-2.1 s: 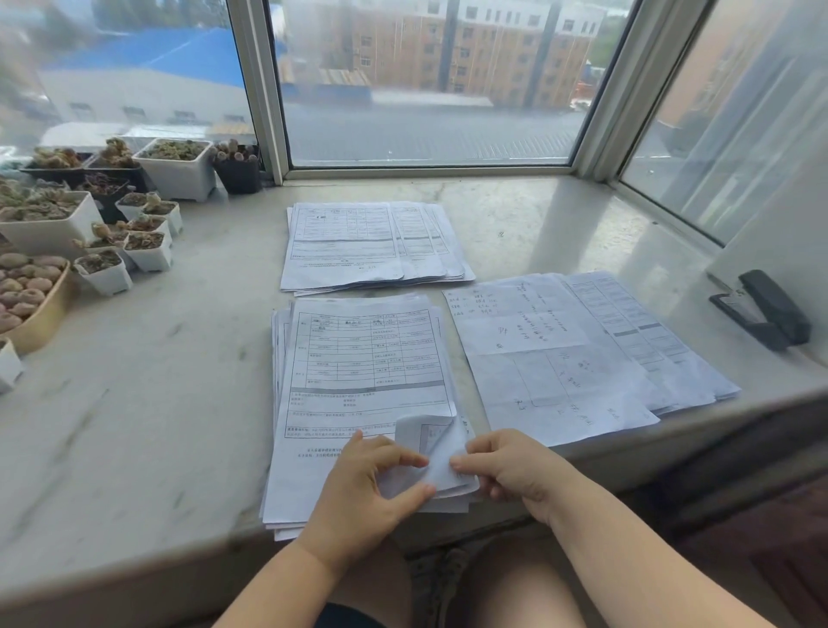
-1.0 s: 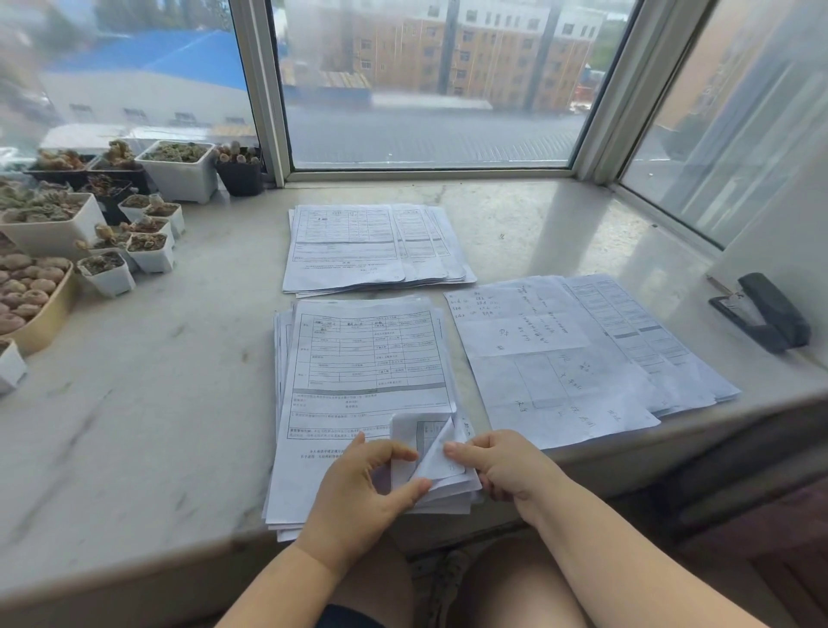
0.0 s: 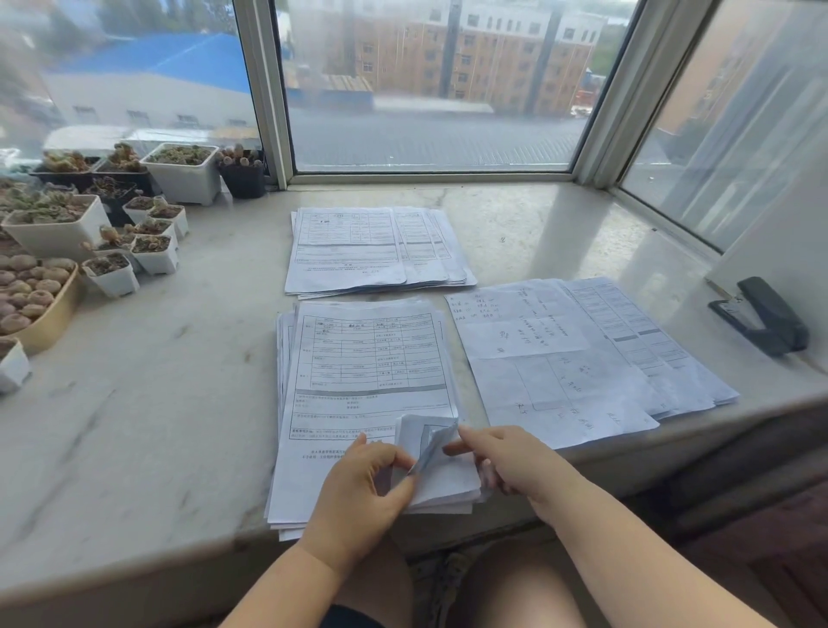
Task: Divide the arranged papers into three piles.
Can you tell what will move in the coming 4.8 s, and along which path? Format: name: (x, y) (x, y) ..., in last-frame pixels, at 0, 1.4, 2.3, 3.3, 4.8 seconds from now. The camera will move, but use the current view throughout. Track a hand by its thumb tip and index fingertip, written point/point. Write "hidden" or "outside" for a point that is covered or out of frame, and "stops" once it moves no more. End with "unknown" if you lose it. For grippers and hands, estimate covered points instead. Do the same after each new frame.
printed form set: (367, 404) (534, 277) (434, 374) (449, 359) (357, 190)
printed form set: hidden (366, 401) (355, 398) (365, 382) (291, 192)
left hand: (418, 476)/(417, 475) (423, 538)/(421, 505) (397, 527)/(417, 488) (418, 492)/(415, 417) (296, 228)/(313, 225)
right hand: (458, 423)/(442, 454) (613, 350)/(605, 347) (440, 431)/(429, 436) (443, 419)/(427, 413) (419, 324)/(413, 323)

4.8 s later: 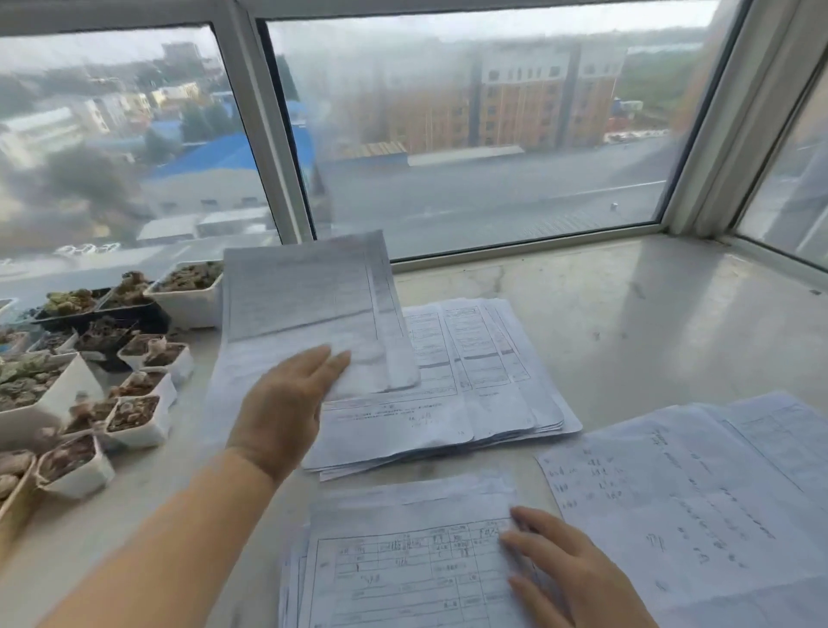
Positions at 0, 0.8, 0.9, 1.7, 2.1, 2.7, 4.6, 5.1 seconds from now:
printed form set: (392, 317) (406, 374) stops
printed form set: (304, 330) (368, 378) stops
printed form set: (408, 570) (408, 570) (408, 570) (423, 607) (425, 617) (429, 623) hidden (264, 412)
left hand: (310, 390)/(336, 370) outside outside outside outside outside unknown
right hand: (512, 561)/(496, 538) outside outside outside outside outside unknown

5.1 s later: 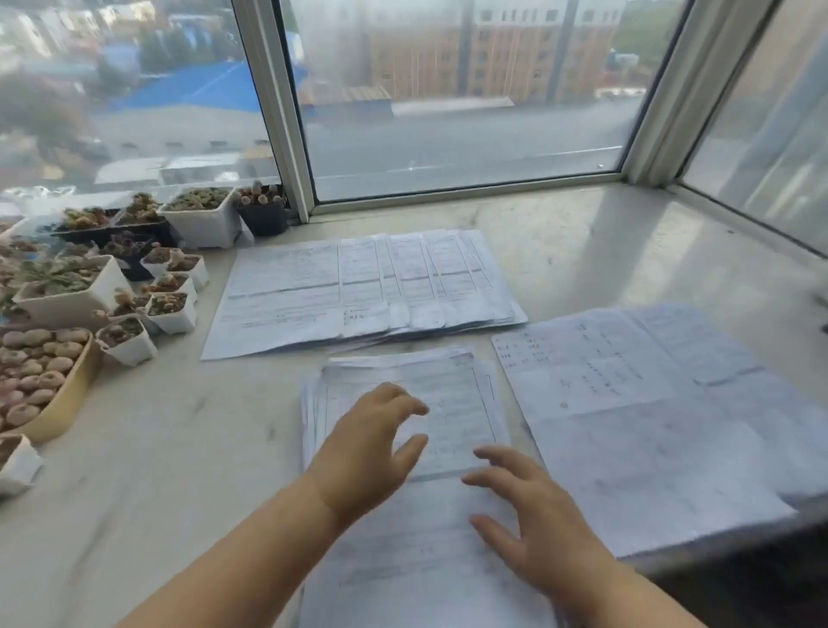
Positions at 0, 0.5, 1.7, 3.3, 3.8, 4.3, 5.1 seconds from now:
printed form set: (414, 486) (414, 486) (409, 478) (221, 303) (235, 301) (246, 299) (246, 299)
printed form set: hidden hidden hidden (422, 464) (422, 464) (422, 464) (405, 463)
left hand: (431, 430)/(433, 402) outside/(534, 608) (503, 592)/outside (57, 324)/(91, 329) unknown
right hand: (471, 524)/(460, 485) (557, 602)/(533, 554) (546, 608)/outside (447, 528)/(446, 516) unknown

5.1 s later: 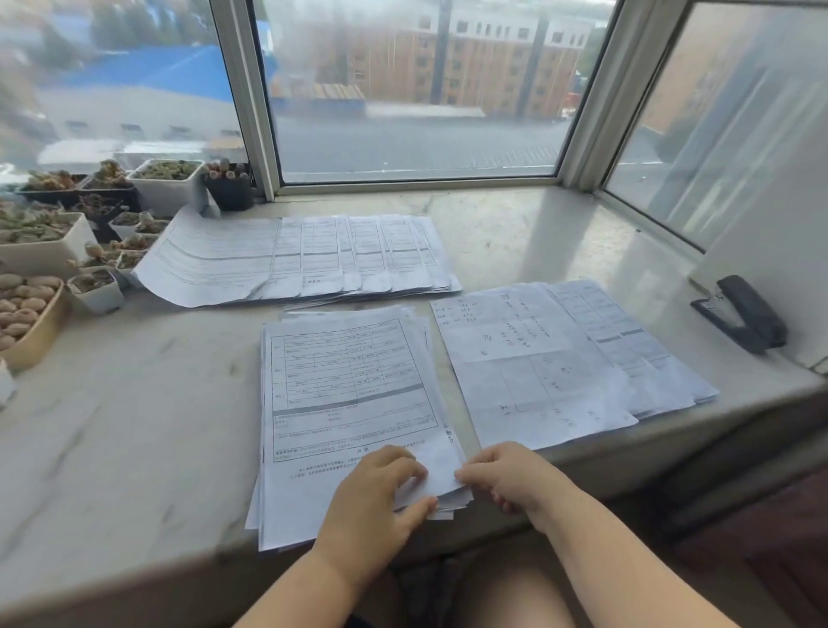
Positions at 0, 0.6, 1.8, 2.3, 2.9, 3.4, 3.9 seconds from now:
printed form set: (321, 255) (321, 255) (321, 255) (321, 255) (321, 255) (321, 255) (289, 257)
printed form set: (290, 258) (290, 258) (290, 258) (290, 258) (290, 258) (290, 258) (282, 232)
printed form set: (352, 412) (354, 415) (351, 413) (491, 233) (380, 198) (342, 219) (357, 207)
left hand: (440, 499)/(431, 481) (404, 467)/(401, 464) (394, 477)/(418, 460) (321, 371)/(333, 334) (320, 283)/(309, 262) (312, 289)/(308, 289) (292, 283)/(292, 266)
right hand: (452, 476)/(462, 481) (451, 475)/(452, 475) (437, 398)/(433, 444) (509, 310)/(504, 297) (382, 239)/(380, 227) (363, 253)/(355, 244) (371, 255)/(365, 244)

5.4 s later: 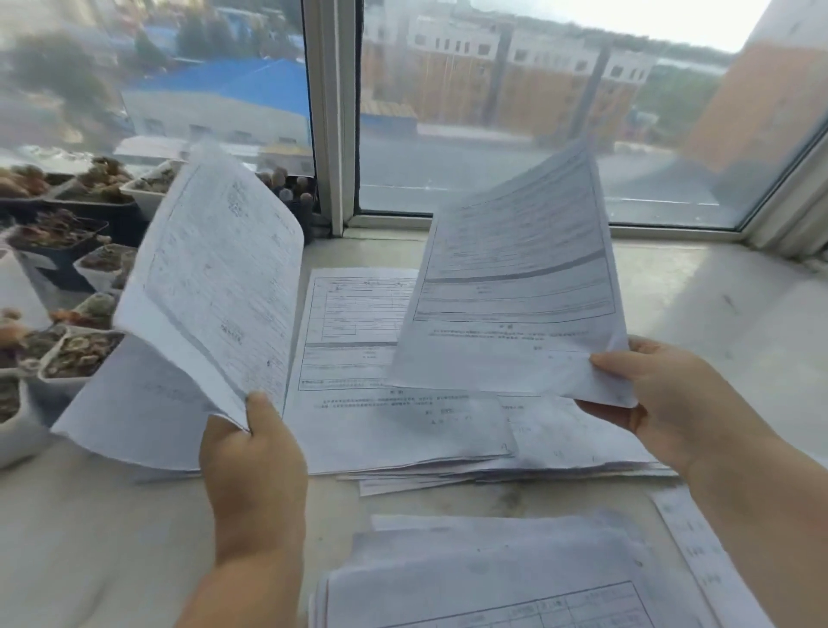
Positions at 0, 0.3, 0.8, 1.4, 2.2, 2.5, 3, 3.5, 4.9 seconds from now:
printed form set: (226, 285) (415, 320) (418, 334) (424, 342) stops
printed form set: (181, 330) (363, 321) (368, 336) (377, 355) stops
printed form set: (136, 395) (227, 348) (237, 357) stops
printed form set: (517, 285) (453, 332) (456, 352) (466, 347) stops
printed form set: (492, 589) (492, 589) (492, 589) (492, 589) (492, 589) outside outside outside outside
left hand: (253, 392)/(270, 409) (339, 417)/(372, 365) (340, 439)/(376, 380) (397, 443)/(405, 429) unknown
right hand: (586, 361)/(573, 342) (472, 391)/(453, 379) (475, 375)/(488, 401) (567, 399)/(574, 426) outside outside unknown

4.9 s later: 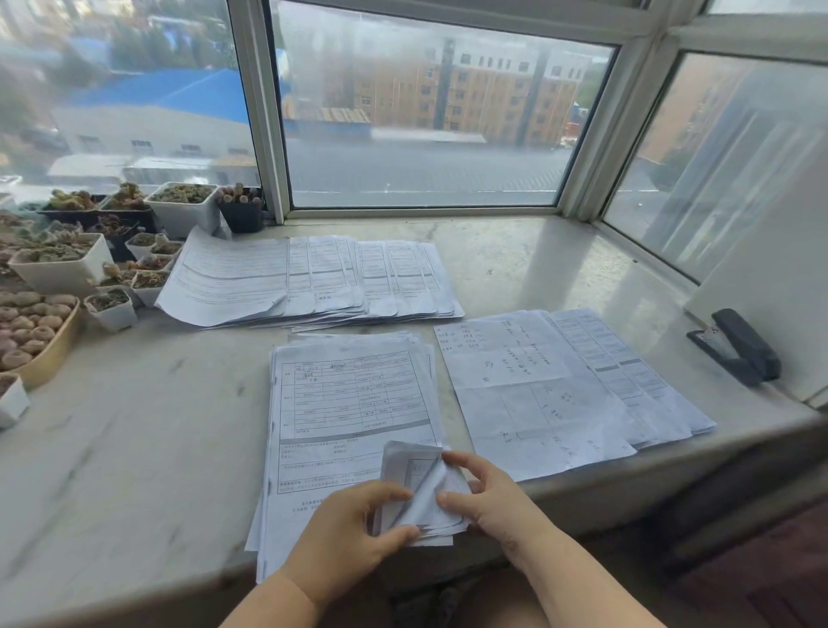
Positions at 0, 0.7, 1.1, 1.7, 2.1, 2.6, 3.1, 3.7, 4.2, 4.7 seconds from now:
printed form set: (300, 277) (300, 277) (300, 277) (300, 277) (300, 277) (290, 275) (222, 241) (298, 267) (294, 260) (292, 252)
printed form set: (226, 277) (226, 277) (226, 277) (226, 277) (224, 279) (223, 276) (192, 277) (230, 273) stops
printed form set: (356, 438) (353, 439) (408, 354) (366, 211) (285, 228) (262, 198) (307, 264) (301, 295) stops
left hand: (422, 532)/(415, 499) (389, 494)/(408, 471) (343, 437)/(345, 401) (300, 306)/(277, 284) (281, 304)/(273, 289) (264, 306)/(268, 291) (218, 281)/(228, 290) (262, 309)/(280, 290) (287, 298)/(280, 306) (260, 289)/(250, 309)
right hand: (437, 505)/(437, 459) (449, 439)/(451, 469) (472, 413)/(455, 401) (392, 271)/(382, 257) (327, 274)/(323, 267) (303, 259)/(294, 248) (364, 281)/(346, 274) (322, 284)/(323, 292) (293, 284)/(312, 287) (300, 281)/(318, 288)

